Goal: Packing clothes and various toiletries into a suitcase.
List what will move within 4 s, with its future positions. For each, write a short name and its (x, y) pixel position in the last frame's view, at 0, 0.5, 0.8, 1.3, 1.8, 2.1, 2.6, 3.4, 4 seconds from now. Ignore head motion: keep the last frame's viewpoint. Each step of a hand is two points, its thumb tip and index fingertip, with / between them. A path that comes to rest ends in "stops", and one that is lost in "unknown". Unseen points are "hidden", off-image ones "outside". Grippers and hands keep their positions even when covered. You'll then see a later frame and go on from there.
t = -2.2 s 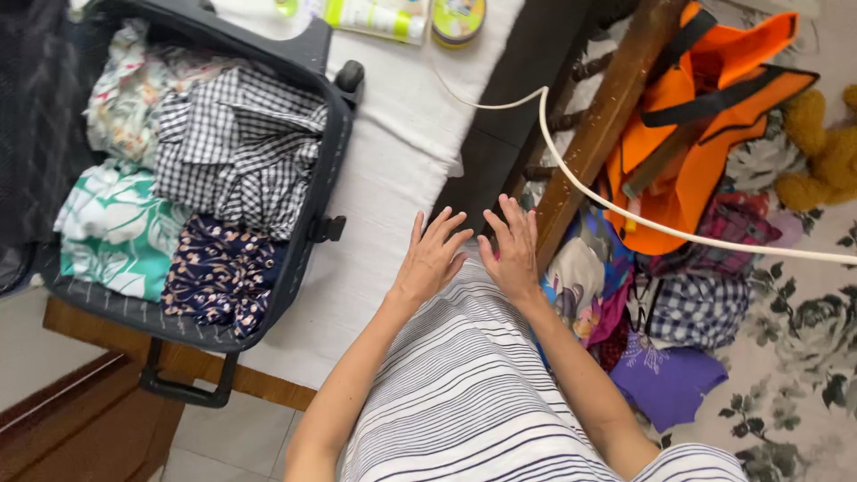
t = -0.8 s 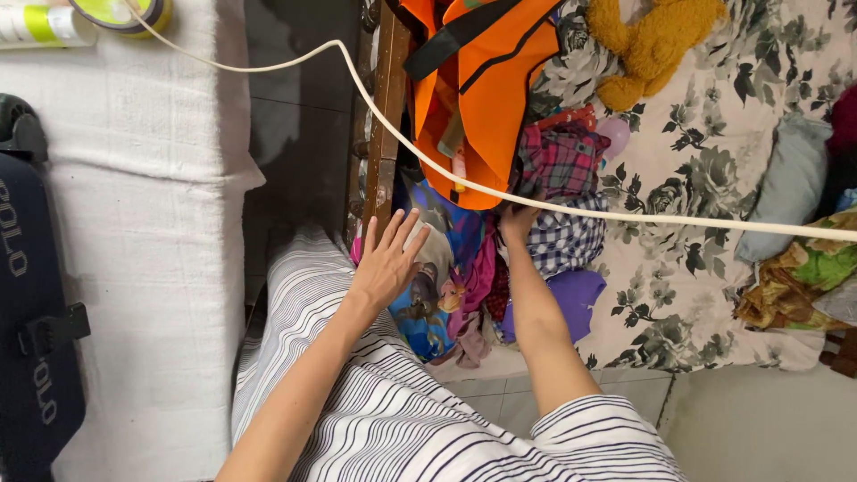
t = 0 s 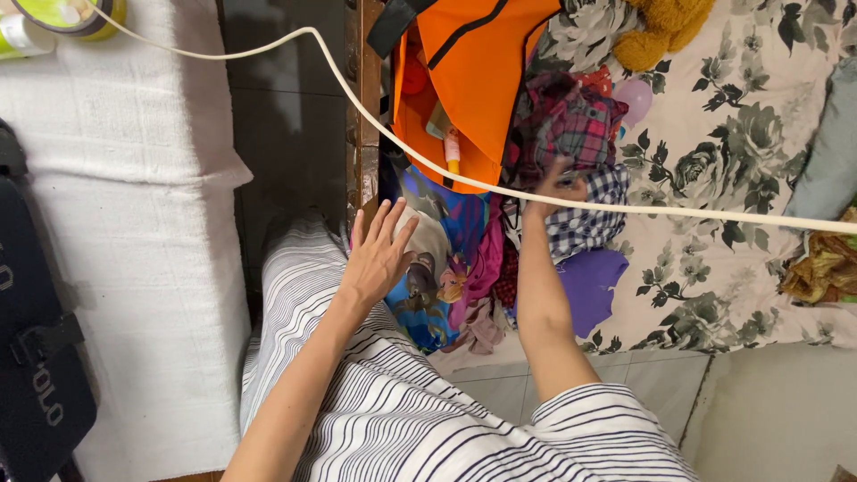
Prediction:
pink and grey plaid shirt: (576, 127) (578, 123) (562, 122) (558, 150) (578, 194) (514, 285) (279, 439) outside outside
red patterned garment: (593, 80) (593, 80) (593, 80) (591, 116) (523, 188) (449, 281) hidden hidden outside
blue and white garment: hidden hidden hidden hidden hidden (429, 295) outside outside outside
left hand: (412, 256)/(414, 216) (410, 253)/(414, 215) (400, 260)/(405, 222) (397, 277)/(399, 240) (391, 281)/(386, 243) (381, 291)/(370, 252) (240, 340)/(239, 264) (99, 452)/(44, 391) (135, 397)/(81, 414)
right hand: (561, 160)/(580, 173) (506, 168)/(543, 143) (510, 174)/(537, 133) (528, 180)/(529, 155) (548, 223)/(568, 199) (481, 285)/(500, 261) (348, 360)/(338, 337) (176, 412)/(107, 464) (231, 428)/(157, 423)

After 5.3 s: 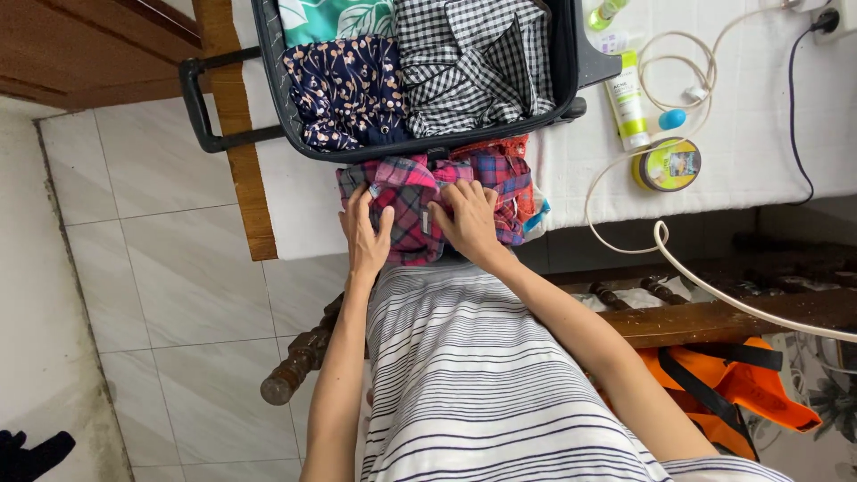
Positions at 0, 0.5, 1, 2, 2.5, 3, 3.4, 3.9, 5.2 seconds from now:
pink and grey plaid shirt: (404, 208) (413, 216) (451, 218) (443, 216) (445, 157) (434, 128) (459, 9) outside (465, 18)
left hand: (390, 209)/(370, 188) (352, 202)/(345, 180) (403, 215)/(380, 182) (369, 213)/(378, 188) (371, 157)/(356, 121) (382, 128)/(371, 117) (397, 12)/outside outside (429, 16)/outside
right hand: (431, 205)/(442, 196) (447, 234)/(452, 232) (526, 196)/(524, 199) (494, 198)/(501, 183) (503, 113)/(518, 98) (468, 120)/(505, 97) outside outside (434, 9)/outside

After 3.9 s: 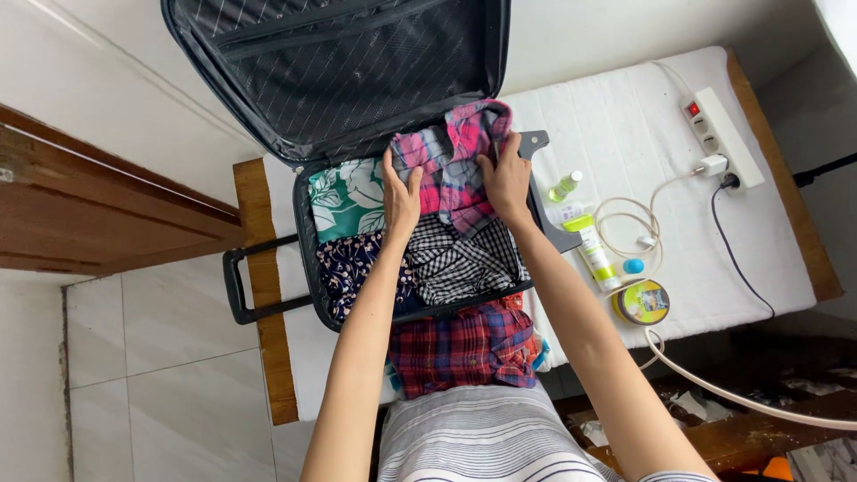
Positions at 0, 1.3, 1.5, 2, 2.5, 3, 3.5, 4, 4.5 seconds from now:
pink and grey plaid shirt: (451, 163) (455, 182) (455, 180) (454, 183) (456, 203) stops
red and navy plaid shirt: (462, 351) (462, 351) (462, 351) (462, 351) (462, 351) (462, 351) (454, 378) stops
left hand: (420, 167)/(387, 146) (429, 188)/(418, 161) (430, 189)/(418, 161) (428, 193)/(415, 164) (435, 275)/(422, 240) (445, 351)/(434, 317) (427, 401)/(422, 379) (416, 396)/(386, 366) (408, 408)/(393, 384)
right hand: (480, 156)/(506, 132) (434, 185)/(447, 147) (435, 181)/(447, 147) (436, 185)/(454, 145) (452, 256)/(456, 231) (483, 333)/(484, 312) (502, 374)/(497, 356) (490, 385)/(497, 357) (470, 391)/(489, 341)

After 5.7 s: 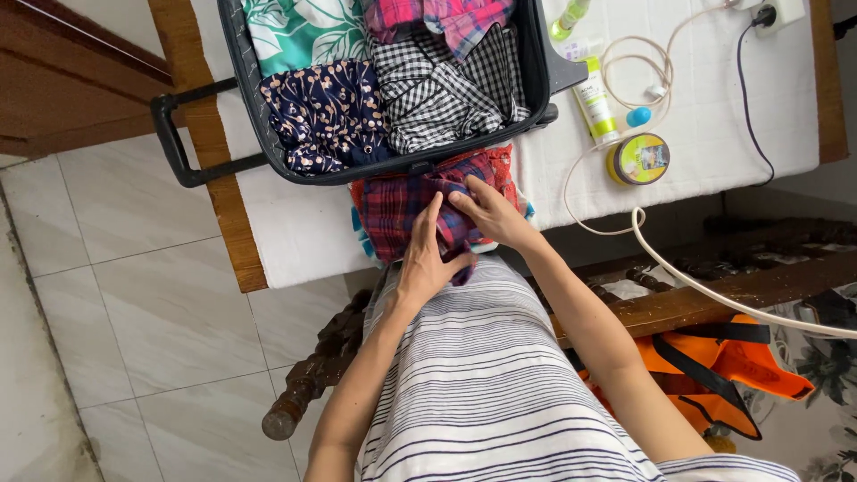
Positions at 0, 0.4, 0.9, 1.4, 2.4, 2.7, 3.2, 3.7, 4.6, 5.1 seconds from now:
red and navy plaid shirt: (422, 214) (427, 223) (401, 215) (389, 218) (364, 223) (362, 222) (366, 221) (431, 206) (390, 225) (389, 227)
left hand: (475, 258)/(435, 195) (403, 238)/(410, 205) (304, 249)/(273, 214) (411, 247)/(404, 220) (386, 241)/(367, 201) (375, 230)/(331, 201) (378, 237)/(362, 209) (450, 236)/(445, 205) (370, 229)/(337, 222) (355, 232)/(328, 227)
right hand: (453, 196)/(468, 204) (460, 187)/(452, 193) (443, 226)/(434, 191) (492, 203)/(488, 184) (400, 217)/(385, 199) (420, 205)/(432, 181) (422, 217)/(445, 189) (496, 190)/(528, 162) (423, 235)/(422, 217) (407, 225)/(431, 209)

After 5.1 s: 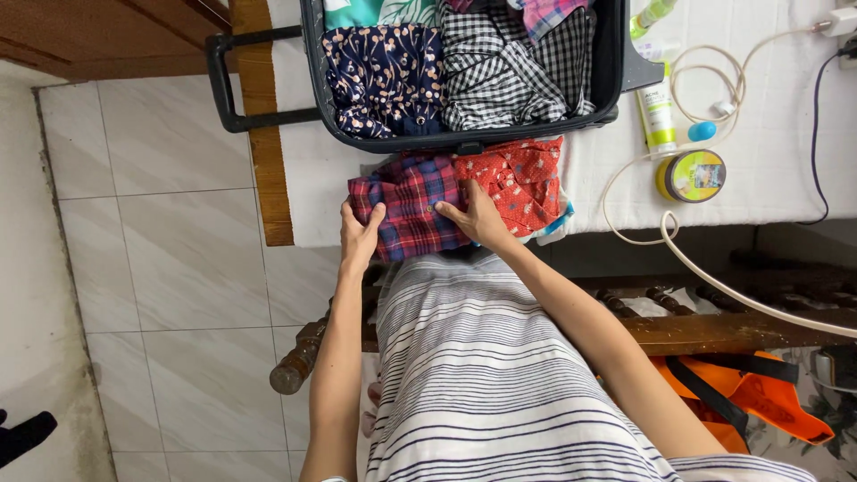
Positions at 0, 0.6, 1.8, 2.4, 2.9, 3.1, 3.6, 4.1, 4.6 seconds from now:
red and navy plaid shirt: (408, 208) (410, 227) (463, 208) (419, 103) (392, 109) (393, 103) (399, 112) (401, 126) (400, 123)
left hand: (382, 204)/(354, 195) (360, 219)/(356, 217) (415, 218)/(423, 181) (378, 121)/(335, 78) (374, 130)/(351, 83) (380, 134)/(364, 97) (367, 169)/(371, 94) (369, 170)/(374, 99) (363, 151)/(370, 108)
right hand: (436, 206)/(461, 194) (430, 232)/(422, 188) (536, 186)/(498, 189) (459, 96)/(481, 63) (412, 103)/(458, 56) (407, 104)/(413, 50) (421, 166)/(396, 79) (422, 175)/(395, 91) (416, 168)/(401, 92)

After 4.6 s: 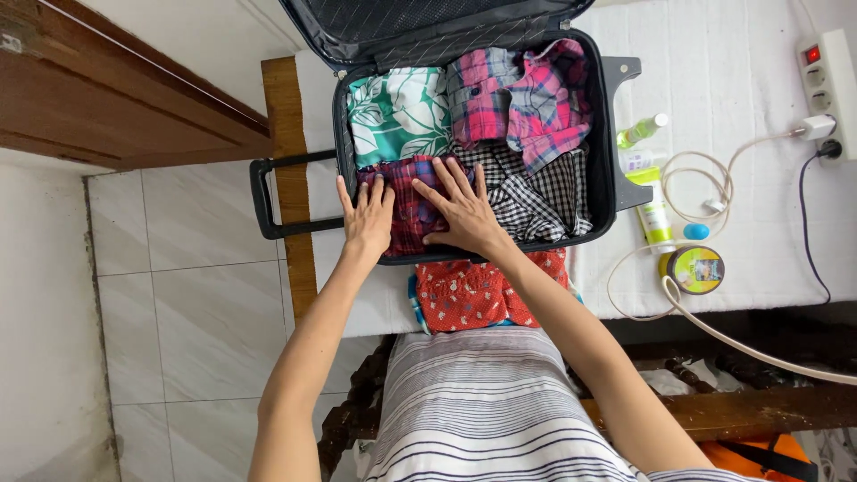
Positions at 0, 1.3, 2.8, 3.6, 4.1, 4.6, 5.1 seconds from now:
left hand: (379, 224)/(386, 189) (439, 280)/(422, 237) (411, 296)/(405, 287) (424, 313)/(421, 306) (425, 316)/(424, 299) (418, 311)/(416, 292) (420, 320)/(424, 274)
right hand: (426, 243)/(414, 179) (489, 275)/(484, 239) (539, 270)/(547, 268) (539, 281)/(547, 294) (515, 287)/(513, 266) (526, 330)/(533, 322) (497, 279)/(498, 270)

